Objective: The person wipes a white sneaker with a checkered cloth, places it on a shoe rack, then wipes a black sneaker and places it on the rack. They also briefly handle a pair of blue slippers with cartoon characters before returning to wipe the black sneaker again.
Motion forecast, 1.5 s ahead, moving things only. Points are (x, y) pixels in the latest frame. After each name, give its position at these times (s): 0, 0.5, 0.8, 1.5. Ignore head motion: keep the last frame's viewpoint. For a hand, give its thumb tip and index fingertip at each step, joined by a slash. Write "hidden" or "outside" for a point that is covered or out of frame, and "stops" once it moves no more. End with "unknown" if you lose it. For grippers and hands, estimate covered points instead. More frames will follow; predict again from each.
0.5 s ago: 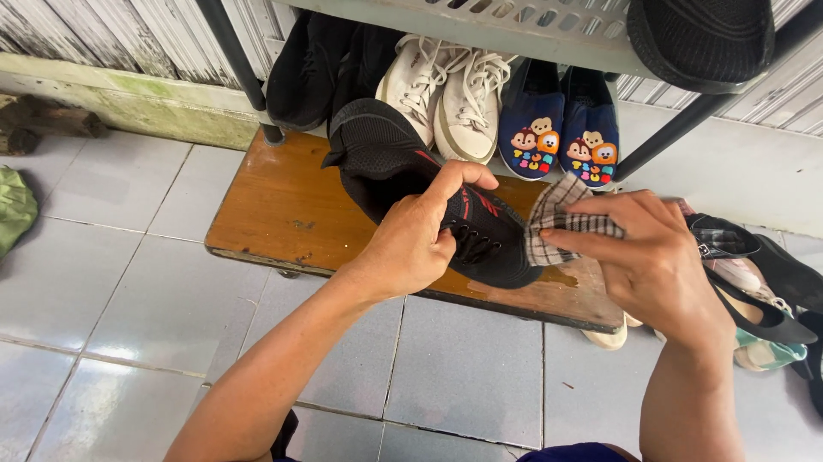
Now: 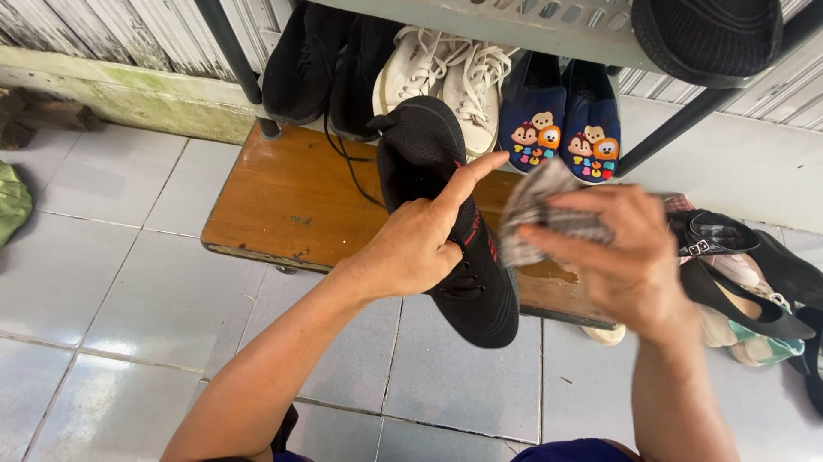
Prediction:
black sneaker with red markings: (450, 228) (430, 246) (418, 244) (414, 251)
checkered cloth: (547, 213) (496, 222) (502, 232) (489, 226)
left hand: (439, 251)/(501, 155) (418, 229)/(464, 172) (431, 188)/(424, 162) (402, 150)/(448, 157)
right hand: (558, 231)/(538, 233) (479, 260)/(474, 238) (479, 259)/(485, 242) (463, 274)/(469, 244)

